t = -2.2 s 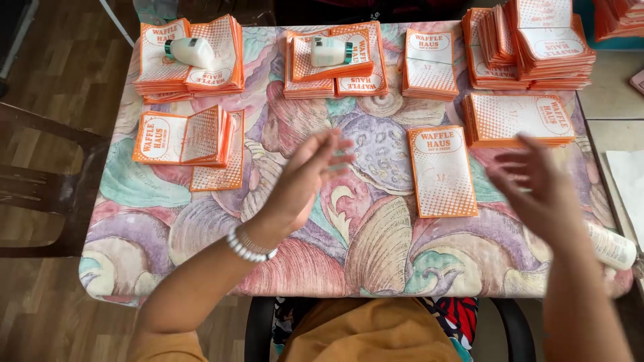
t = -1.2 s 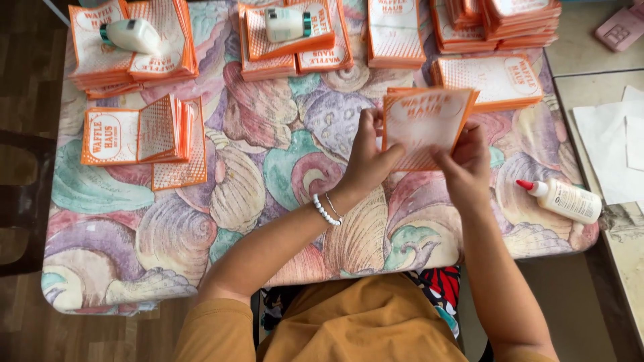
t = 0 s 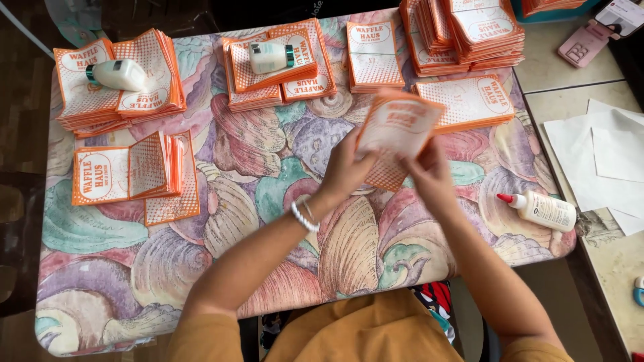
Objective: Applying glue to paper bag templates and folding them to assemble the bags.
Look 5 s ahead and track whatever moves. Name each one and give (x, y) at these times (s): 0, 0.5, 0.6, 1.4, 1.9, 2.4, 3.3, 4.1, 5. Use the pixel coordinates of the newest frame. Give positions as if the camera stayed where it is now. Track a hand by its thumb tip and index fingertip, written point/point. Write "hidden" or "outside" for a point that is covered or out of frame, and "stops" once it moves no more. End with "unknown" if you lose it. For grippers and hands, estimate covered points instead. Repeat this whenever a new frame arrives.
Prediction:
thin stack of orange Waffle Haus bags: (396, 139) (474, 95) (473, 95) (473, 100) (470, 107) hidden hidden hidden hidden
thick stack of orange Waffle Haus bags: (465, 103) (473, 106) (472, 105) (473, 105) (469, 110) (361, 110) (356, 137) (317, 135) (341, 134)
left hand: (383, 159)/(383, 139) (467, 118)/(442, 61) (459, 129)/(444, 60) (437, 141)/(445, 68) (427, 150)/(448, 75) (325, 137)/(289, 76) (322, 164)/(314, 131) (306, 146)/(280, 110) (316, 157)/(307, 132)
right hand: (406, 153)/(417, 132) (513, 97)/(523, 85) (511, 96)/(523, 84) (485, 98)/(508, 102) (490, 105)/(494, 102) (394, 102)/(404, 94) (384, 154)/(378, 108) (347, 139)/(345, 122) (349, 154)/(354, 131)

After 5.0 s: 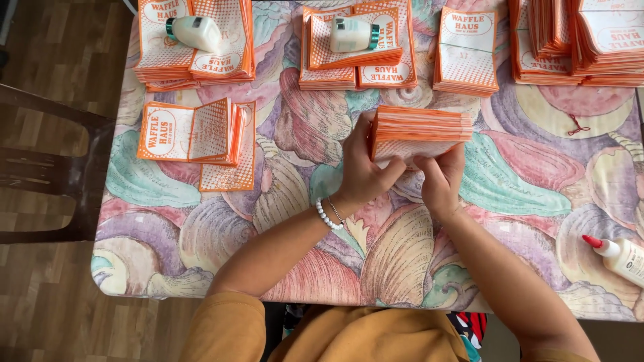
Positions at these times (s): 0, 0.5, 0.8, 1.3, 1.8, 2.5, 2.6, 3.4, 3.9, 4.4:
left hand: (392, 155)/(390, 126) (397, 158)/(394, 139) (399, 157)/(394, 139) (399, 156)/(393, 141) (400, 151)/(391, 145) (409, 159)/(394, 132) (406, 158)/(392, 133) (409, 163)/(380, 114) (393, 118)/(406, 113) (403, 144)/(371, 94)
right hand: (420, 156)/(433, 132) (424, 157)/(433, 131) (446, 170)/(458, 118) (429, 163)/(456, 114) (436, 182)/(440, 111) (483, 154)/(465, 93) (463, 164)/(457, 98) (456, 116)/(455, 88) (446, 157)/(445, 106) (435, 149)/(432, 123)

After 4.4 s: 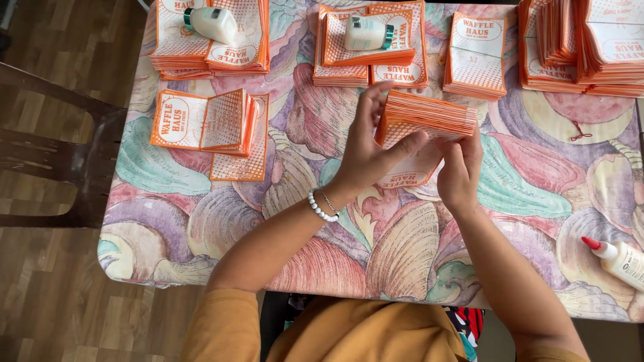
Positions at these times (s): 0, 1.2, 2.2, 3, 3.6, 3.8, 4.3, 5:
thick stack of orange Waffle Haus bags: (425, 133) (388, 227) (387, 169) (377, 159) (415, 113) (411, 117) (409, 124) (316, 53)
left hand: (424, 137)/(393, 88) (394, 167)/(372, 164) (354, 155)/(354, 161) (345, 132)/(359, 145) (361, 124)/(358, 100) (357, 127)/(371, 108) (377, 152)/(373, 123) (298, 33)/(294, 26)
right hand: (447, 147)/(446, 122) (386, 192)/(383, 192) (411, 171)/(411, 157) (396, 165)/(398, 142) (446, 135)/(444, 127) (428, 135)/(435, 112) (419, 143)/(425, 115) (381, 35)/(383, 23)

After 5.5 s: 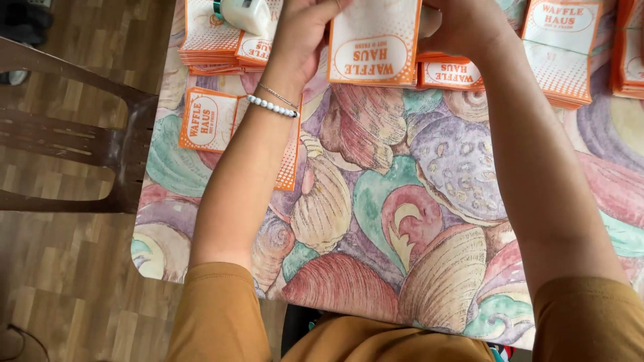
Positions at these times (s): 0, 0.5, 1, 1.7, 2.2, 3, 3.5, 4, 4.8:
thick stack of orange Waffle Haus bags: (374, 35) (377, 31) (389, 39) (381, 52) (384, 54) (389, 48) (388, 46) (387, 40) (389, 36)
small white bottle with green cap: (431, 20) (448, 18) (455, 21) (408, 21) (403, 28) (413, 22) (413, 22) (409, 18) (411, 16)
left hand: (352, 0)/outside (369, 5)/outside (383, 23)/(381, 22) (378, 28)/(364, 23) (371, 34)/(356, 23) (370, 87)/(378, 19) (365, 86)/(372, 41) (365, 74)/(367, 41) (384, 62)/(375, 30)
right hand: (413, 48)/(423, 21) (443, 26)/(449, 6) (450, 21)/(455, 14) (431, 36)/(428, 20) (417, 43)/(402, 9) (395, 82)/(408, 40) (406, 77)/(399, 63) (425, 43)/(422, 7) (569, 9)/(589, 22)

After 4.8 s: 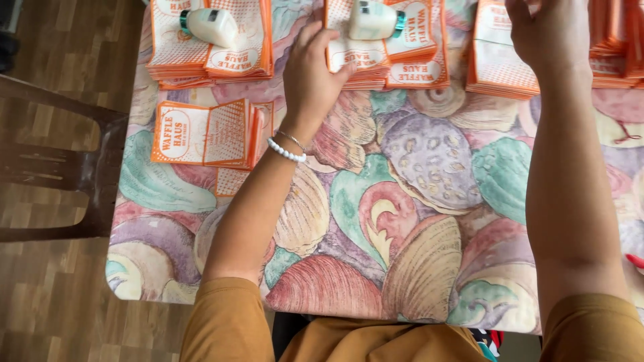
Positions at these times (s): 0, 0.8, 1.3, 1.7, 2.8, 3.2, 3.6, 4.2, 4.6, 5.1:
bundle of orange Waffle Haus bag templates: (500, 48) (561, 51) (483, 116) (443, 128) (432, 140) (413, 141) (404, 140) (440, 160) (443, 153) (419, 198)
thin green rubber band: (497, 43) (554, 55) hidden hidden (508, 50) stops
left hand: (351, 66)/(339, 37) (515, 92)/(481, 84) (449, 131)/(440, 126) (407, 134)/(406, 126) (385, 118)/(390, 125) (381, 119)/(382, 137) (378, 145)/(362, 106) (434, 174)/(429, 166) (428, 170)/(427, 161) (429, 185)/(435, 175)
right hand: (518, 10)/(537, 21) (567, 74)/(580, 59) (522, 107)/(559, 102) (601, 35)/(593, 40) (461, 148)/(463, 111) (430, 168)/(451, 116) (423, 141)/(433, 134) (440, 170)/(462, 136) (440, 172)/(458, 138) (473, 177)/(465, 135)

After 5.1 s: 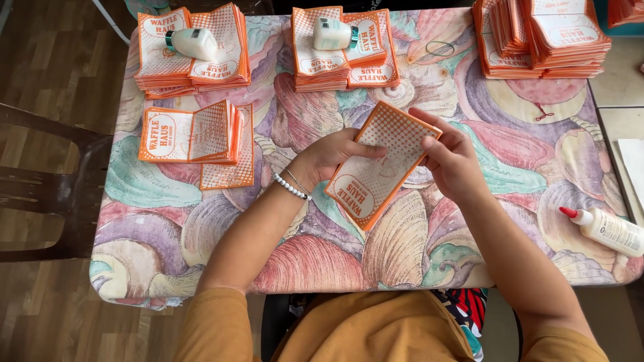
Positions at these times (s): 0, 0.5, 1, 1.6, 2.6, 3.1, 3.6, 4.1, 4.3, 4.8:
bundle of orange Waffle Haus bag templates: (383, 165) (395, 115) (395, 131) (402, 127) (394, 112) stops
single Waffle Haus bag template sheet: hidden hidden (395, 114) (395, 118) (398, 108) (398, 108) (399, 107) (395, 118) (402, 105) (521, 162)
left hand: (389, 151)/(394, 145) (381, 120)/(369, 98) (374, 151)/(351, 97) (370, 160)/(377, 90) (366, 149)/(360, 69) (367, 149)/(359, 70) (368, 148)/(358, 70) (368, 148)/(357, 70) (372, 149)/(357, 72) (369, 150)/(371, 91)
right hand: (423, 140)/(414, 111) (416, 128)/(414, 123) (404, 155)/(403, 111) (411, 152)/(388, 84) (394, 134)/(391, 126) (395, 125)/(390, 122) (397, 125)/(394, 124) (409, 98)/(412, 103) (451, 74)/(447, 82) (633, 174)/(616, 163)

